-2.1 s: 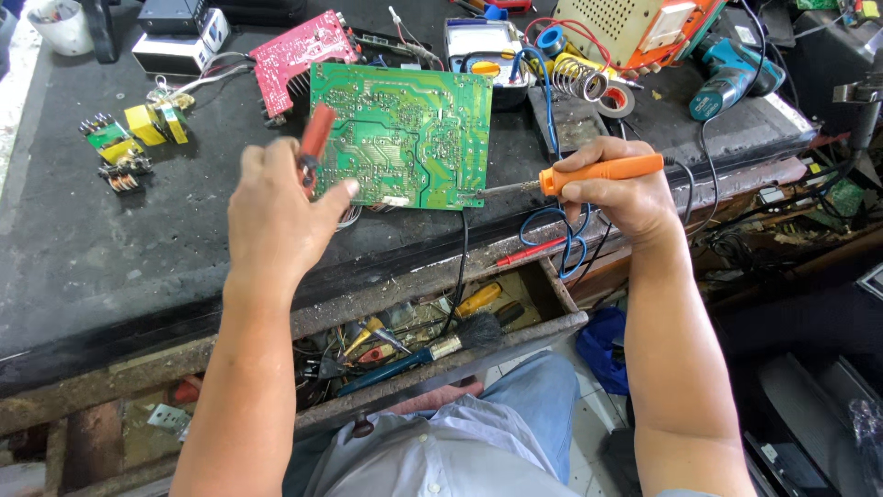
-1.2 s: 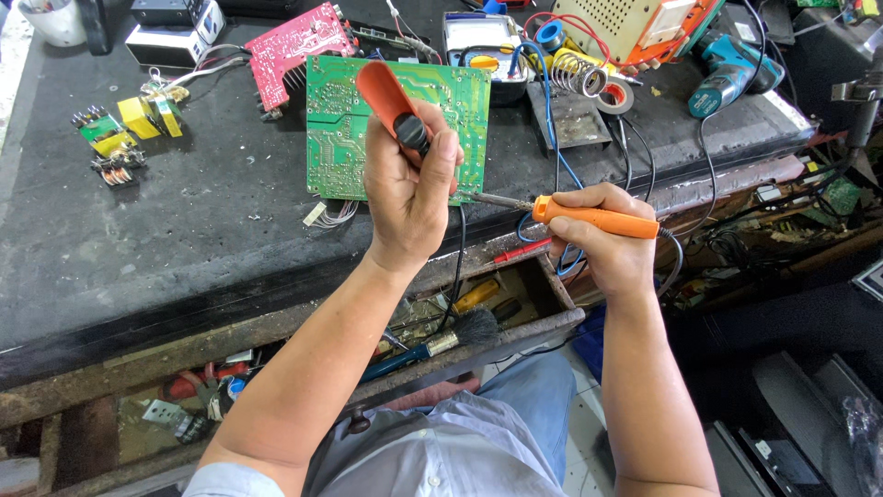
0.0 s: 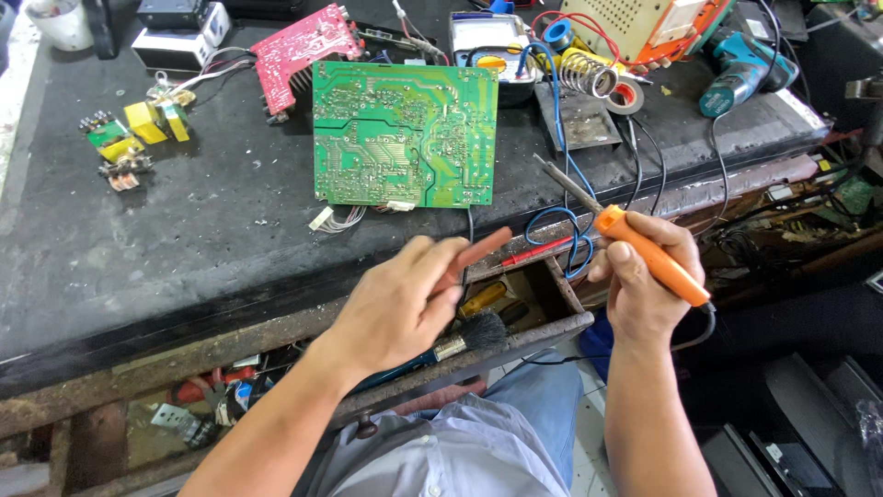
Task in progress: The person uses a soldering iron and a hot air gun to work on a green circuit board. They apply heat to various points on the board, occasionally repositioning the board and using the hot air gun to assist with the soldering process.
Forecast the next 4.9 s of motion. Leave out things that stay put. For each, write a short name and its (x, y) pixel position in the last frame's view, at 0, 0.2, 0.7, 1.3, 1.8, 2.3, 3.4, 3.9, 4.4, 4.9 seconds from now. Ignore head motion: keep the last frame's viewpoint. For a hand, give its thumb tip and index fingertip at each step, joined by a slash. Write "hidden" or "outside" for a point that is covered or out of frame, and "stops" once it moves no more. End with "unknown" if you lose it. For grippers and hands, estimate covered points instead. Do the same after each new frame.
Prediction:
orange-handled soldering iron: (624, 232) (616, 221) (544, 187) (514, 172) (517, 162) (539, 159) (555, 240) (540, 249) (557, 237) (556, 240)
red and black desoldering pump: (444, 273) (331, 189) (273, 176) (290, 196) stops
left hand: (456, 292)/(466, 248) (345, 209)/(332, 168) (296, 184)/(264, 141) (446, 219)/(439, 199) (462, 193)/(447, 181) (476, 180)/(472, 170) (471, 186)/(469, 170) stops
right hand: (617, 244)/(636, 220) (601, 243)/(618, 214) (505, 214)/(521, 191) (484, 199)/(491, 175) (481, 188)/(490, 167) (511, 184)/(522, 159) (531, 250)/(555, 234) (531, 265)/(526, 255) (531, 243)/(561, 220) (534, 243)/(568, 229)

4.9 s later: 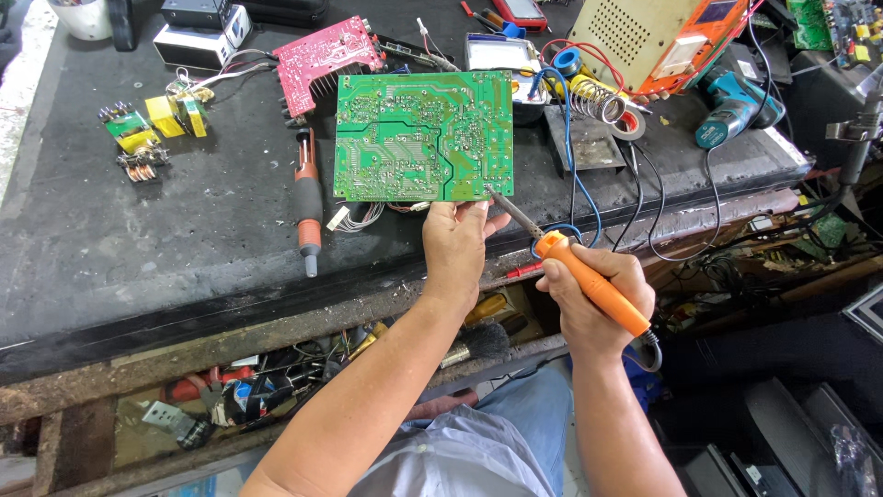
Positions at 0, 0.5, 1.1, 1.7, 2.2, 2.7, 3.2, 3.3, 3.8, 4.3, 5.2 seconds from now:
orange-handled soldering iron: (566, 257) (565, 257) (555, 260) (559, 255) (572, 246) (570, 248) (580, 251) (593, 254) (589, 218) (585, 247) (580, 252)
left hand: (482, 202)/(481, 190) (482, 201)/(479, 189) (482, 202)/(481, 190) (481, 199)/(481, 192) (485, 204)/(488, 196) (488, 199)/(489, 202) (490, 207)/(495, 214) (492, 209)/(496, 215) (480, 206)/(488, 198) (482, 207)/(489, 207) (494, 250)/(490, 234)
right hand: (545, 259)/(578, 247) (546, 260)/(580, 248) (527, 258)/(565, 251) (535, 252)/(568, 250) (546, 242)/(579, 239) (546, 241)/(577, 238) (559, 249)/(587, 243) (576, 248)/(601, 242) (573, 233)/(594, 205) (581, 251)/(599, 235) (571, 254)/(590, 238)

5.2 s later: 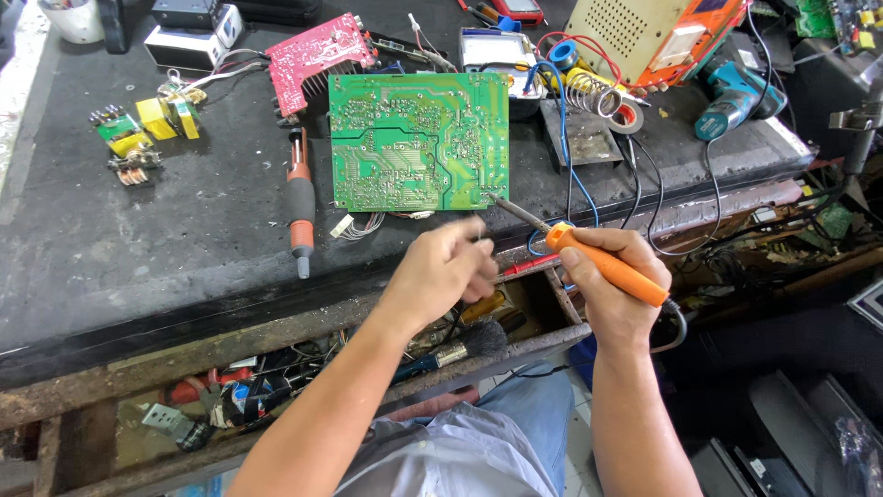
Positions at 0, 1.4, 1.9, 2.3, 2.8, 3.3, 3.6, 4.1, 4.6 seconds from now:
orange-handled soldering iron: (575, 247) (574, 256) (571, 254) (582, 226) (570, 247) (583, 214) (581, 229) (568, 252) (562, 259)
left hand: (487, 246)/(484, 230) (405, 204)/(347, 128) (404, 201)/(348, 130) (404, 200)/(352, 131) (404, 202)/(362, 135) (403, 202)/(363, 135) (405, 201)/(365, 133) (407, 203)/(366, 135) (407, 201)/(337, 129)
right hand: (566, 249)/(585, 232) (570, 263)/(585, 246) (563, 265)/(581, 246) (586, 236)/(589, 219) (565, 255)/(574, 239) (581, 227)/(587, 203) (580, 239)/(588, 218) (555, 264)/(575, 241) (542, 280)/(561, 256)

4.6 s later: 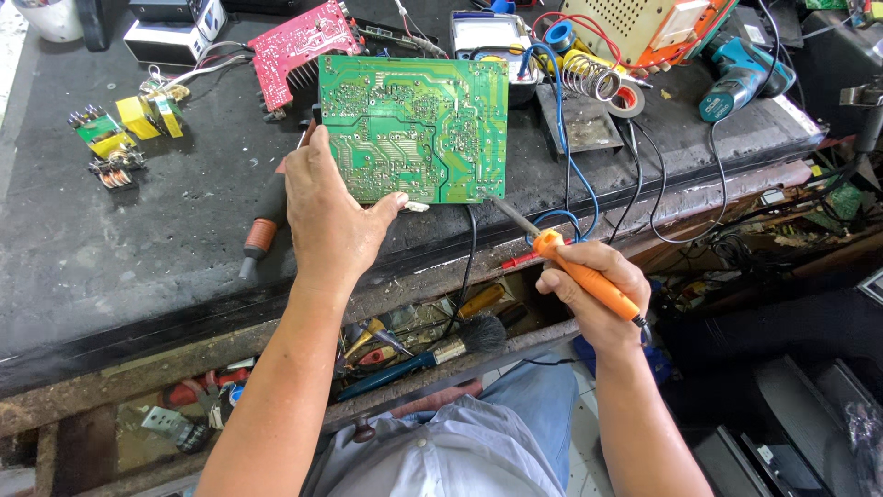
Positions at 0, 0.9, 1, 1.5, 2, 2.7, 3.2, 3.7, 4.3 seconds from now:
orange-handled soldering iron: (560, 254) (534, 274) (534, 274) (531, 269) (526, 265) (532, 258) (543, 244) (555, 245) (566, 253)
right hand: (540, 276)/(559, 251) (524, 295)/(529, 283) (526, 296)/(529, 282) (521, 287)/(526, 274) (517, 278)/(526, 264) (524, 268)/(534, 248) (537, 254)/(548, 231) (557, 251)/(565, 233) (561, 257)/(571, 238)

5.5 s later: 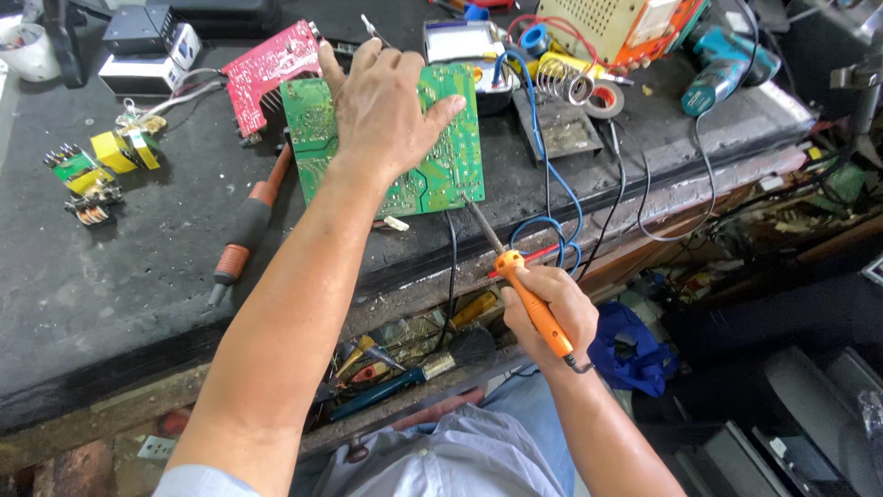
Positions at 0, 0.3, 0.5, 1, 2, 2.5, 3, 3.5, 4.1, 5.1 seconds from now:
orange-handled soldering iron: (516, 275) (504, 281) (503, 279) (524, 269) (538, 262) (545, 273) (532, 282) (527, 285) (532, 282) (513, 295)
right hand: (507, 291)/(520, 276) (493, 296)/(504, 280) (493, 294)/(506, 279) (516, 278)/(524, 269) (537, 268)/(545, 254) (545, 281)/(555, 270) (527, 295)/(538, 279) (520, 301)/(532, 288) (527, 297)/(538, 283) (501, 307)/(509, 298)

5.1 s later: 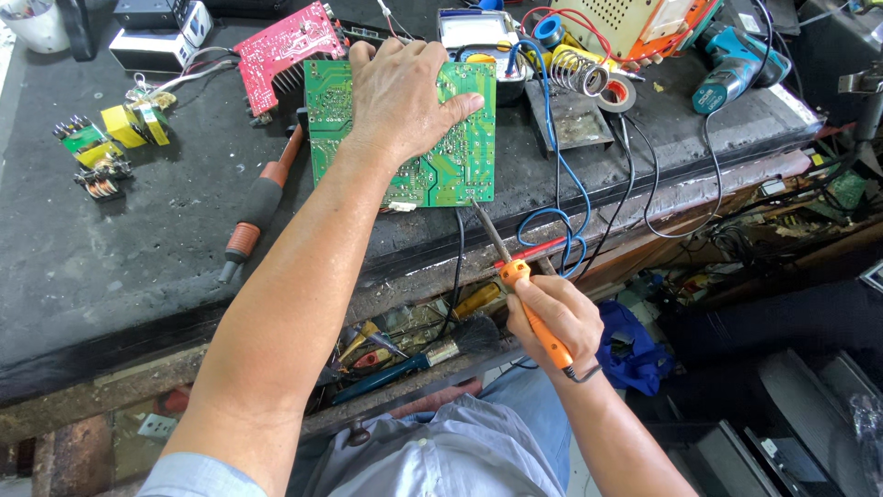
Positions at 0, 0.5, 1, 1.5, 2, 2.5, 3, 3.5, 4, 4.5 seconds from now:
orange-handled soldering iron: (521, 283) (520, 280) (532, 268) (538, 269) (532, 272) (531, 274) (531, 274) (525, 278) (525, 276) (536, 269)
right hand: (509, 295)/(518, 285) (509, 293)/(526, 282) (527, 277)/(540, 264) (533, 282)/(545, 267) (523, 285)/(535, 276) (522, 290)/(534, 277) (523, 290)/(531, 277) (514, 293)/(523, 283) (514, 290)/(523, 278) (529, 281)/(537, 268)

